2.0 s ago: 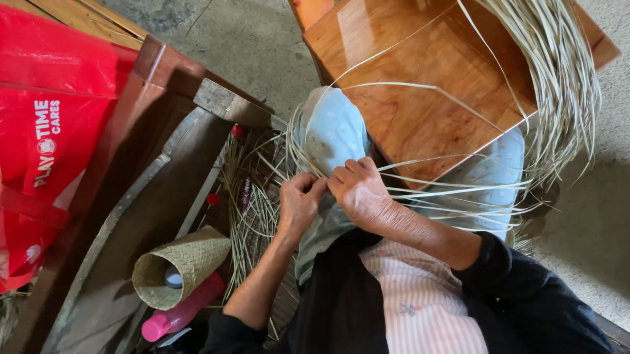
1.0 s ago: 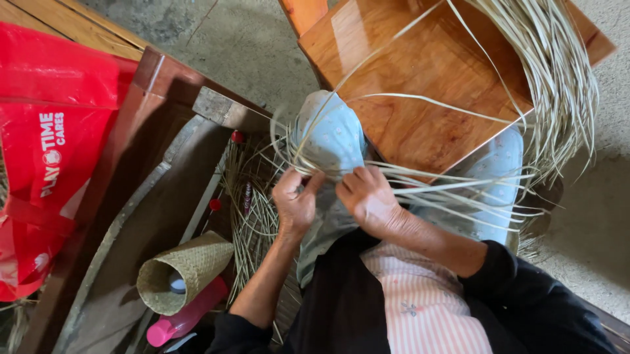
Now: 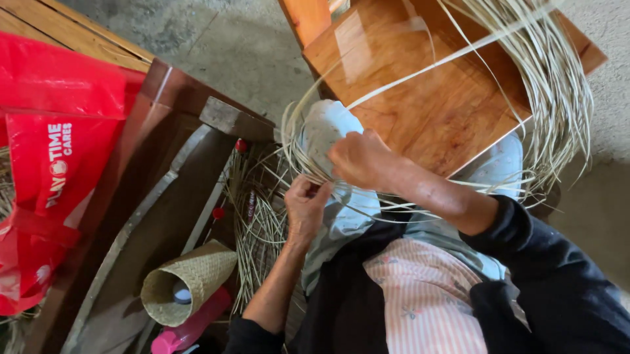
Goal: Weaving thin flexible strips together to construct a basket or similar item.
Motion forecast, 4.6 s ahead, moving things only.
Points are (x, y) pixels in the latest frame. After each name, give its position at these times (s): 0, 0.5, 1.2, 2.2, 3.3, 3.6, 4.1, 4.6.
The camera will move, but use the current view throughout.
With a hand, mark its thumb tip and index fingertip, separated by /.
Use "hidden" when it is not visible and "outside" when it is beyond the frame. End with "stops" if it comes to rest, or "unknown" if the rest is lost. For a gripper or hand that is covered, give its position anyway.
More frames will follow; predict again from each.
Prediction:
left hand: (333, 183)/(328, 186) (326, 183)/(323, 188) (334, 181)/(327, 183) (332, 180)/(325, 179) (315, 183)/(313, 182) (309, 174)/(310, 171) (317, 189)/(310, 183) (328, 183)/(323, 179)
right hand: (339, 167)/(350, 168) (342, 208)/(347, 213) (337, 176)/(339, 176) (314, 235)/(292, 240) (342, 201)/(333, 190) stops

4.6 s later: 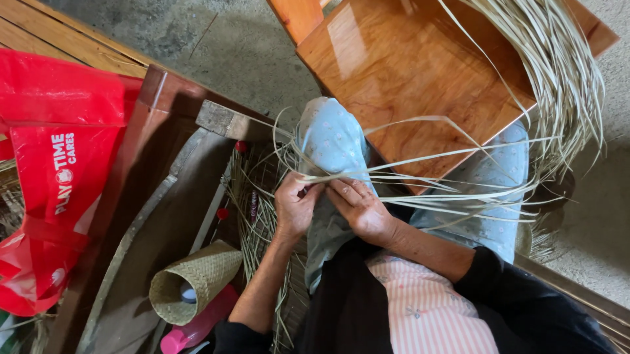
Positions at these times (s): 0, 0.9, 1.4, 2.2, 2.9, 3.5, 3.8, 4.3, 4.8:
right hand: (337, 201)/(328, 191) (333, 197)/(328, 184) (338, 192)/(328, 180) (331, 196)/(324, 181) (331, 197)/(325, 181) (321, 182)/(311, 176) (319, 185)/(319, 185) (324, 209)/(324, 209) (339, 198)/(344, 192)

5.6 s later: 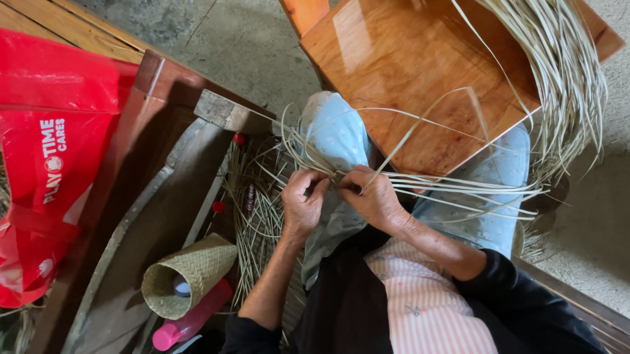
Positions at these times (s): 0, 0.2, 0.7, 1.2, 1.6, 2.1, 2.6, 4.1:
right hand: (339, 192)/(340, 188) (338, 192)/(337, 189) (339, 199)/(337, 192) (329, 186)/(321, 182) (326, 181)/(321, 173) (330, 201)/(333, 193) (344, 186)/(352, 186) (331, 180)/(335, 187)

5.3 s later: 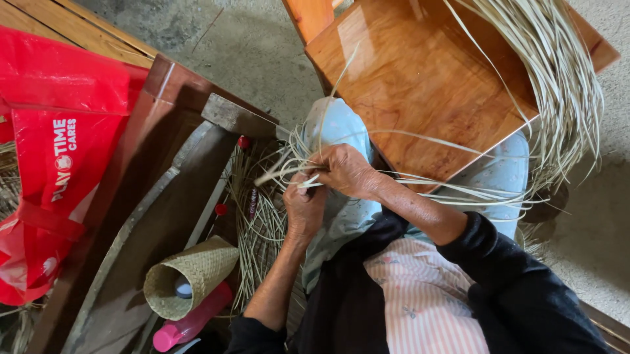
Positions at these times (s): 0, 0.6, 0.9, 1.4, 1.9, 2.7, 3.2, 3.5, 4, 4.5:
partly woven bunch of pale strips: (315, 174) (326, 179) (328, 174) (332, 178) (331, 175) (330, 180) (336, 175) (332, 177) (336, 183) (340, 185)
left hand: (326, 177)/(321, 174) (324, 177)/(325, 178) (325, 178)/(320, 179) (331, 179)/(329, 177) (330, 180)/(328, 177) (333, 176)/(331, 179) (335, 178)/(327, 178) (335, 177)/(326, 181) (333, 177)/(328, 177) (260, 97)/(261, 98)
right hand: (308, 176)/(308, 172) (332, 193)/(330, 188) (336, 181)/(335, 175) (337, 186)/(354, 185) (336, 187)/(343, 198) (345, 182)/(349, 186) (422, 144)/(437, 128) (376, 216)/(386, 181) (353, 210)/(339, 197) (354, 209)/(342, 198)

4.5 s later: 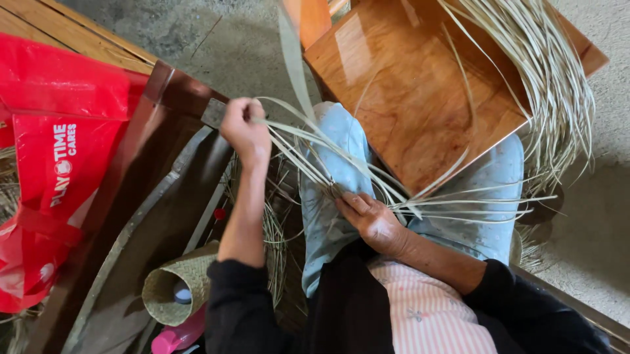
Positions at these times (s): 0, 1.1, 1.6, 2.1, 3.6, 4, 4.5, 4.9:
partly woven bunch of pale strips: (335, 189) (343, 190) (337, 195) (337, 187) (322, 198) (326, 194) stops
left hand: (255, 103)/(257, 104) (339, 183)/(322, 195) (334, 185)/(320, 199) (308, 191)/(312, 197) (255, 94)/(258, 109) (258, 110)/(209, 99) (343, 179)/(342, 179) (329, 176)/(327, 170)
right hand: (348, 212)/(337, 202) (375, 218)/(374, 207) (509, 146)/(511, 159) (477, 90)/(473, 93) (537, 279)/(530, 295) (442, 174)/(448, 172) (349, 176)/(354, 153) (339, 174)/(336, 174)

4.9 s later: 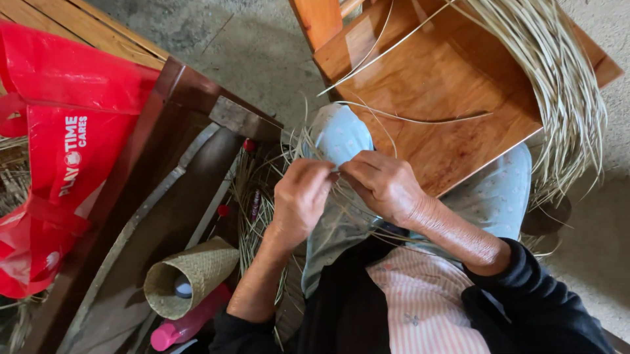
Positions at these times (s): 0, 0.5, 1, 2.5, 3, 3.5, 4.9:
partly woven bunch of pale strips: (333, 192) (328, 183) (330, 182) (321, 182) (326, 183) (328, 185) (334, 186)
left hand: (336, 175)/(334, 169) (318, 189)/(314, 194) (322, 187)/(320, 190) (324, 189)/(324, 187) (324, 188)/(328, 185) (328, 189)/(329, 186) (332, 189)/(331, 188)
right hand: (346, 173)/(343, 173) (410, 129)/(417, 131) (348, 213)/(343, 206) (324, 188)/(323, 185) (332, 195)/(339, 204) (333, 200)/(330, 200) (345, 196)/(345, 192)

